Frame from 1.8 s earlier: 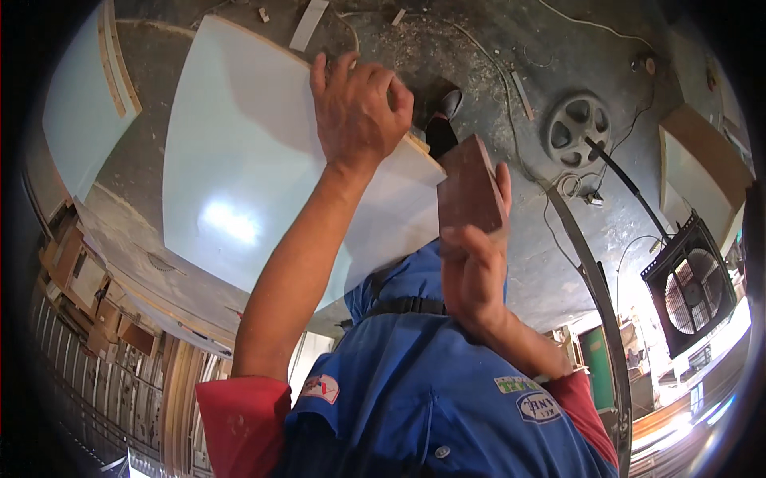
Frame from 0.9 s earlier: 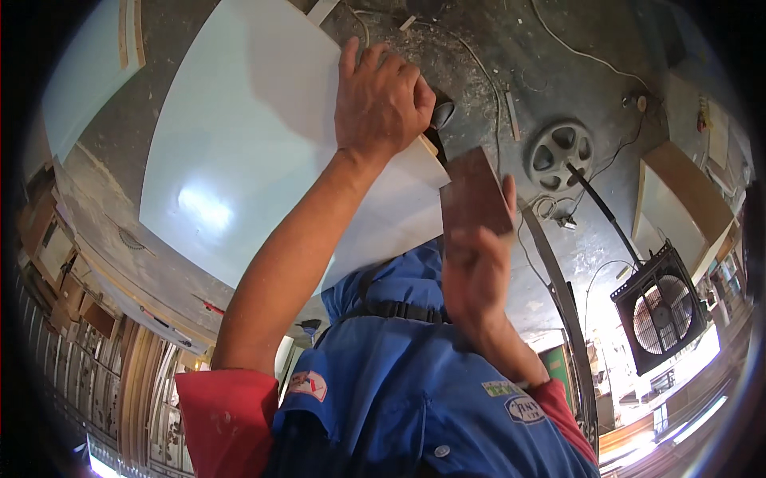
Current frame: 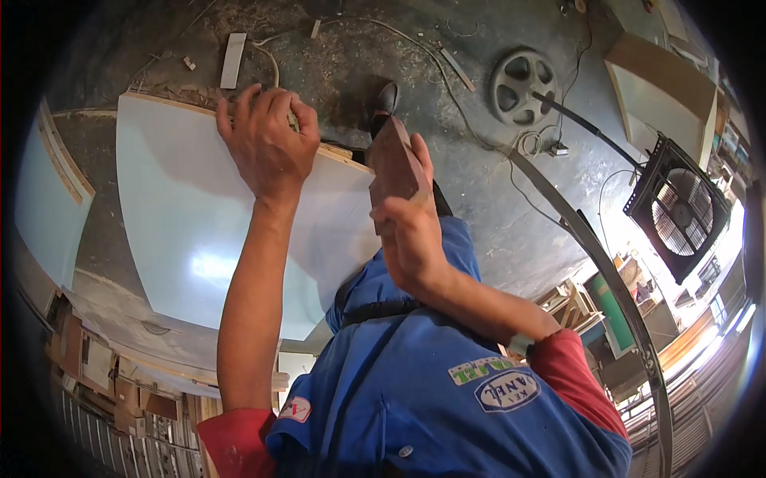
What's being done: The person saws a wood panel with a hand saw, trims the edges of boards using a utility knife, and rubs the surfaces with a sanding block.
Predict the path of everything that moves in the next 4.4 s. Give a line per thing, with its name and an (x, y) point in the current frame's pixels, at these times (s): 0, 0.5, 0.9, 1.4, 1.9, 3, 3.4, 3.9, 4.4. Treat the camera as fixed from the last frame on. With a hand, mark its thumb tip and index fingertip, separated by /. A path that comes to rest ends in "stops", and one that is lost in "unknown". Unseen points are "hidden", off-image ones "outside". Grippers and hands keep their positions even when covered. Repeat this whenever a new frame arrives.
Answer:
brown sanding block: (394, 167) (392, 151) (489, 163) (404, 190) (401, 179) (401, 191) (389, 186) stops
white laminated wood panel with notched corners: (239, 209) (240, 217) (255, 235) (256, 237) (239, 228) stops
left hand: (294, 99)/(294, 96) (295, 97)/(292, 97) (390, 184)/(390, 178) (285, 110)/(229, 84) (295, 114)/(242, 89) (294, 117)/(246, 93) (291, 120)/(244, 93) stops
right hand: (384, 213)/(415, 140) (390, 176)/(417, 116) (490, 187)/(510, 144) (426, 213)/(419, 178) (402, 189)/(398, 173) (406, 191)/(395, 171) (401, 196)/(392, 173) (402, 203)/(393, 183) (397, 206)/(390, 188)

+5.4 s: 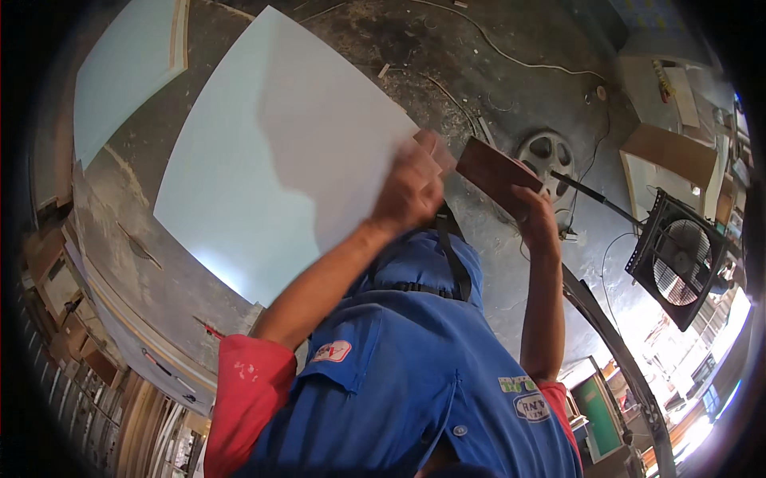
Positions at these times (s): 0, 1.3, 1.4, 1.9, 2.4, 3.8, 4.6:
brown sanding block: (497, 176) (442, 170) (436, 160) (435, 147) (474, 212) (444, 175) (442, 173)
white laminated wood panel with notched corners: (285, 155) (284, 154) (282, 157) (287, 174) (294, 182) (298, 197) (299, 196)
left hand: (438, 182)/(443, 157) (388, 102)/(364, 69) (389, 100)/(364, 67) (391, 92)/(359, 60) (379, 96)/(339, 65) (382, 82)/(336, 59) (382, 81)/(335, 59)
right hand: (518, 183)/(513, 163) (454, 197)/(436, 148) (452, 193)/(435, 145) (456, 186)/(435, 140) (472, 206)/(454, 162) (450, 201)/(439, 166) (445, 187)/(438, 162)

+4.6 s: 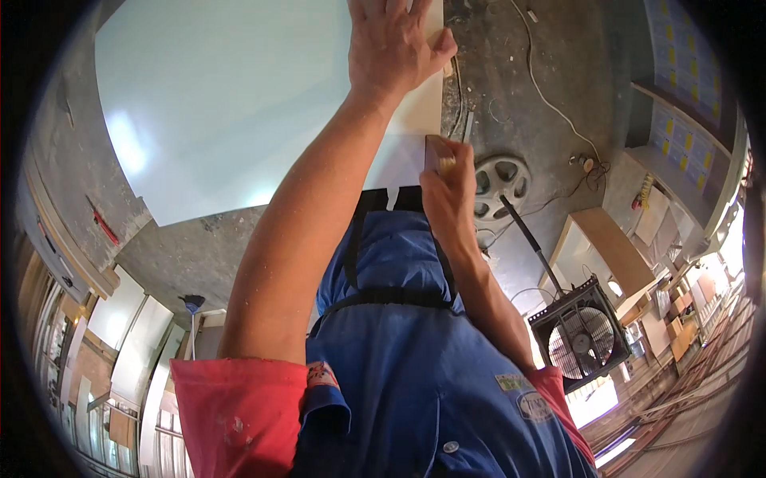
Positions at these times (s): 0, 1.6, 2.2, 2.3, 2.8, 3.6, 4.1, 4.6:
brown sanding block: (439, 157) (439, 135) (416, 146) (415, 151) (429, 158) (438, 164) stops
white laminated wood panel with notched corners: (263, 93) (279, 61) (303, 44) (295, 46) (271, 64) (267, 80) (265, 75) (272, 69)
left hand: (449, 27)/outside (411, 29)/outside (423, 23)/outside (420, 23)/outside (431, 30)/outside (442, 29)/outside (438, 28)/outside (434, 29)/outside
right hand: (433, 172)/(442, 142) (432, 174)/(450, 116) (405, 181)/(416, 154) (407, 176)/(417, 151) (425, 178)/(437, 151) (433, 175)/(444, 144) (438, 174)/(449, 140) (434, 176)/(448, 147)

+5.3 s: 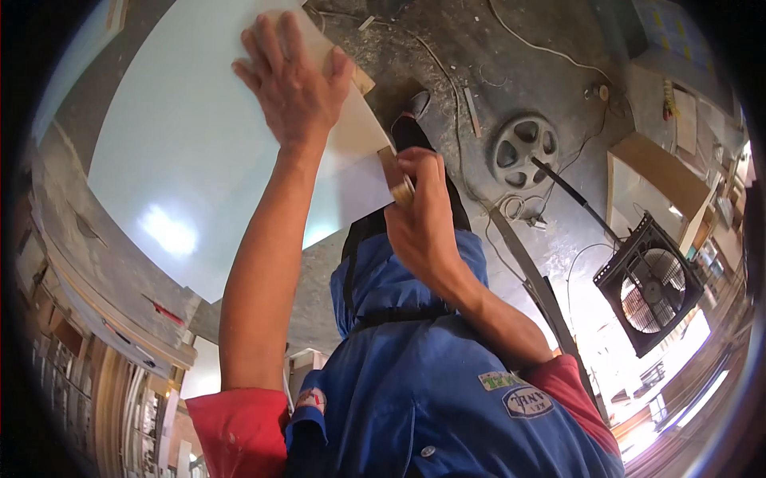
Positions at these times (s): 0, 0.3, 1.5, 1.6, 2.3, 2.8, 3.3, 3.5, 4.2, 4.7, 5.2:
brown sanding block: (396, 176) (396, 180) (398, 173) (403, 177) (412, 166) (412, 163) (422, 128) (487, 135) (463, 190) (471, 202) (416, 166)
white laminated wood panel with notched corners: (230, 143) (235, 134) (230, 156) (231, 157) (233, 171) (232, 167) (231, 162) (233, 169) (239, 147) (243, 147) (229, 128)
right hand: (405, 197)/(406, 161) (399, 200)/(404, 162) (404, 192)/(405, 156) (407, 196)/(407, 161) (416, 186)/(415, 154) (420, 185)/(414, 148) (433, 148)/(431, 121) (491, 150)/(494, 120) (473, 206)/(475, 166) (483, 210)/(487, 175) (414, 180)/(413, 131)

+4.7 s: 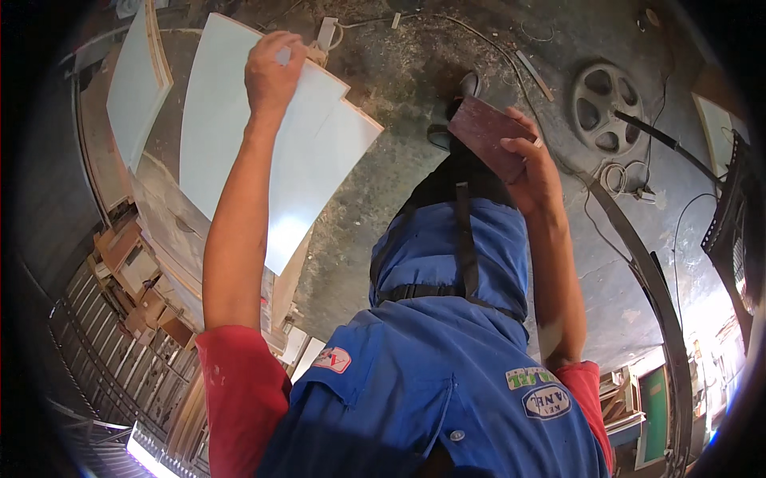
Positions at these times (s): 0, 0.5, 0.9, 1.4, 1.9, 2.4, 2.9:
brown sanding block: (492, 137) (387, 106) (379, 101) (373, 97) (366, 92) (395, 82) (405, 127)
white laminated wood panel with notched corners: (266, 137) (258, 128) (249, 117) (250, 112) (249, 110) (248, 125) (261, 140)
left hand: (304, 44)/(301, 37) (296, 36)/(269, 21) (301, 40)/(280, 24) (298, 50)/(283, 29) (297, 49)/(283, 26) (296, 47)/(279, 30) (300, 37)/(278, 23)
right hand: (504, 141)/(505, 105) (376, 115)/(387, 81) (364, 109)/(384, 80) (352, 110)/(376, 87) (350, 105)/(369, 87) (402, 118)/(397, 74) (418, 152)/(402, 105)

